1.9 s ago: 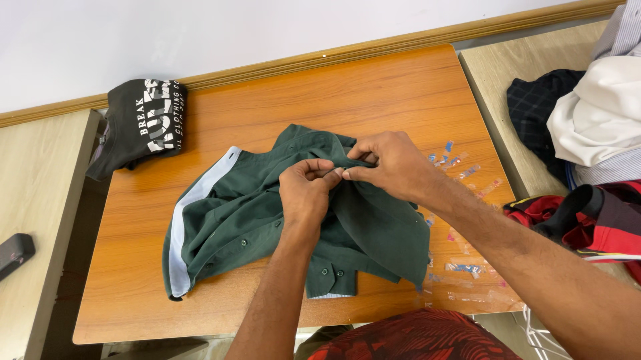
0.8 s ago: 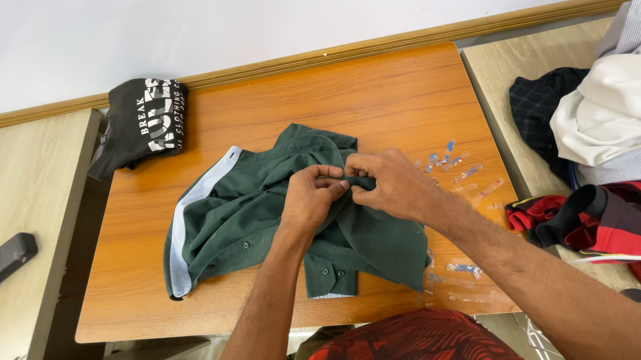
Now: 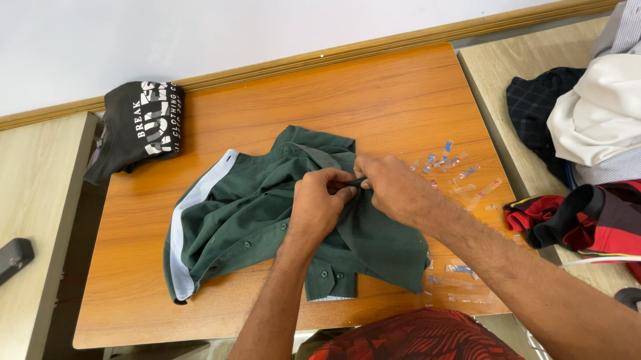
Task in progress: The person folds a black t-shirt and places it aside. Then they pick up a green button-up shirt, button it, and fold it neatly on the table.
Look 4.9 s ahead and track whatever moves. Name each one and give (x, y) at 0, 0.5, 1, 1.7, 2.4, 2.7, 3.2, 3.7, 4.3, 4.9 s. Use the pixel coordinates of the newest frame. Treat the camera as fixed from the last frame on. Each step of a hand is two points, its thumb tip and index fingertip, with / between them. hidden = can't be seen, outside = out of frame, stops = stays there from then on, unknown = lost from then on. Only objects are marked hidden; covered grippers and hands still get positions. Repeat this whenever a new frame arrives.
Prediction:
green button-up shirt: (297, 214) (298, 214) (298, 214) (299, 214) (298, 214) (297, 214) (299, 211) (308, 215) (312, 212) (305, 219)
left hand: (353, 190)/(351, 178) (354, 192)/(345, 183) (351, 198)/(347, 192) (356, 196)/(351, 190) (354, 196)/(352, 189) (355, 195)/(347, 179) (327, 204)/(320, 202) (343, 206)/(334, 207) (340, 208)/(336, 209) (345, 206)/(345, 218)
right hand: (374, 185)/(362, 175) (371, 176)/(367, 169) (372, 199)/(374, 191) (370, 190)/(376, 185) (374, 196)/(378, 190) (371, 189)/(373, 180) (383, 180)/(387, 174) (354, 183)/(362, 163) (353, 156)/(361, 150) (345, 196)/(351, 188)

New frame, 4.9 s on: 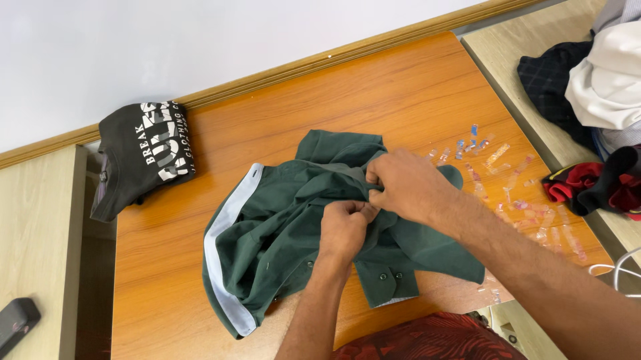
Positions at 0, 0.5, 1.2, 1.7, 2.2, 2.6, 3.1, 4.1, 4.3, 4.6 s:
left hand: (375, 204)/(376, 217) (383, 207)/(385, 221) (374, 203)/(378, 216) (372, 210)/(377, 216) (379, 211)/(373, 211) (373, 208)/(372, 210) (373, 202)/(363, 199) (374, 204)/(363, 202) stops
right hand: (375, 194)/(379, 186) (389, 207)/(397, 197) (382, 212)/(383, 200) (383, 213)/(387, 198) (382, 209)/(380, 194) (378, 208)/(383, 197) (379, 203)/(399, 194) (385, 205)/(391, 190) (385, 207)/(388, 199) (384, 215)/(391, 200)

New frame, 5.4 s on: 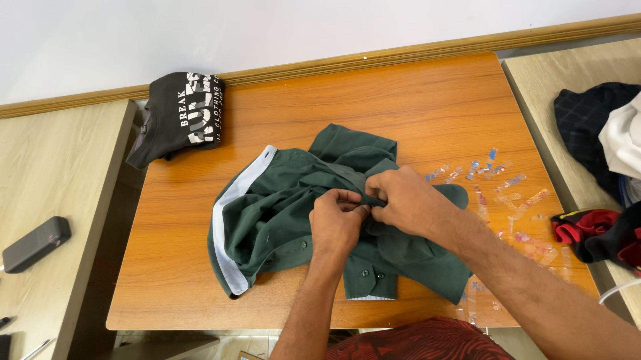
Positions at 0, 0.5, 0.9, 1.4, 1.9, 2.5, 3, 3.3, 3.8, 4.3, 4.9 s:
left hand: (367, 207)/(358, 202) (366, 202)/(357, 198) (359, 199)/(355, 196) (363, 201)/(355, 195) (364, 205)/(357, 200) (363, 202)/(353, 196) (346, 206)/(339, 206) (341, 196)/(338, 200) (342, 196)/(340, 201) (325, 186)/(332, 190) (336, 188)/(335, 197)
right hand: (375, 214)/(377, 200) (373, 201)/(377, 191) (368, 202)/(372, 192) (372, 209)/(379, 201) (370, 212)/(381, 203) (370, 205)/(374, 193) (399, 186)/(396, 169) (390, 183)/(393, 175) (346, 171)/(349, 164) (355, 155)/(354, 141) (352, 178)/(354, 171)

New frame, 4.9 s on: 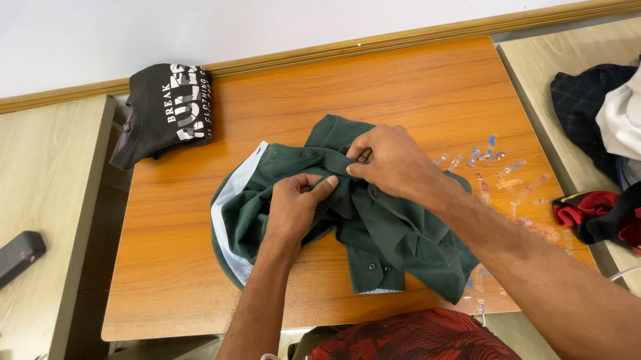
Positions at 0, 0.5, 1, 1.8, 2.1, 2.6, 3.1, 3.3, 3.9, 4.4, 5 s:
left hand: (334, 181)/(334, 190) (333, 177)/(338, 181) (332, 178)/(333, 182) (331, 188)/(338, 196) (337, 192)/(340, 198) (335, 195)/(335, 196) (328, 217)/(317, 198) (325, 207)/(316, 204) (312, 198)/(309, 199) (313, 204)/(313, 205) (292, 179)/(298, 186)
right hand: (350, 170)/(352, 162) (345, 176)/(348, 174) (343, 175)/(344, 172) (341, 193)/(343, 187) (341, 197)/(344, 193) (346, 206)/(353, 198) (362, 183)/(358, 173) (370, 176)/(357, 159) (352, 180)/(348, 159) (297, 193)/(306, 185) (325, 170)/(323, 152)

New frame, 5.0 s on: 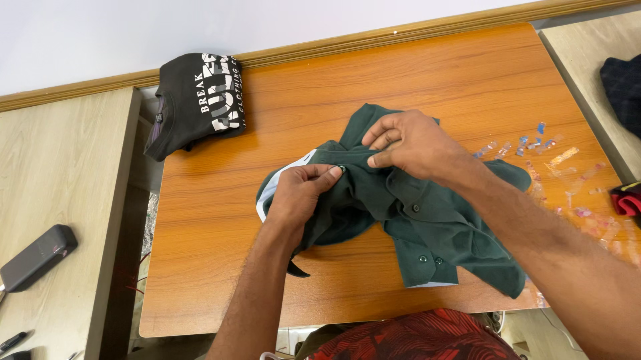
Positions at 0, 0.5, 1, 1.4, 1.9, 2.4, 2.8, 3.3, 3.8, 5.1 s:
left hand: (338, 171)/(344, 178) (353, 177)/(354, 187) (347, 170)/(350, 180) (343, 168)/(346, 183) (343, 169)/(345, 182) (348, 172)/(355, 188) (354, 178)/(362, 185) (354, 183)/(362, 187) (347, 201)/(339, 198) (316, 182)/(324, 197)
right hand: (372, 162)/(368, 144) (367, 165)/(375, 168) (360, 173)/(363, 170) (363, 173)/(370, 173) (353, 175)/(359, 171) (357, 183)/(368, 173) (362, 187)/(370, 175) (361, 180)/(364, 178) (377, 165)/(380, 159) (339, 169)/(340, 164)

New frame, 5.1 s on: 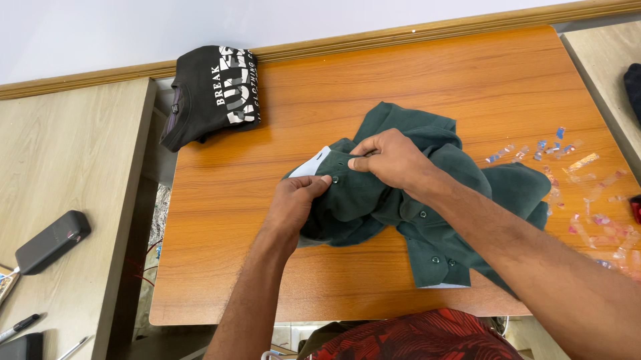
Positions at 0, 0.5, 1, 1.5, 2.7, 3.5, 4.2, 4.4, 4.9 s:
left hand: (328, 176)/(335, 192) (324, 169)/(326, 177) (331, 173)/(333, 187) (328, 173)/(333, 186) (341, 186)/(345, 187) (345, 192)/(336, 187) (345, 178)/(337, 174) (344, 178)/(336, 174) (349, 187)/(335, 180)
right hand: (351, 165)/(352, 160) (347, 167)/(346, 162) (352, 164)/(343, 159) (351, 166)/(344, 163) (349, 182)/(352, 177) (351, 185)/(355, 178) (355, 178)/(357, 173) (353, 176)/(357, 170) (357, 189)/(359, 175)

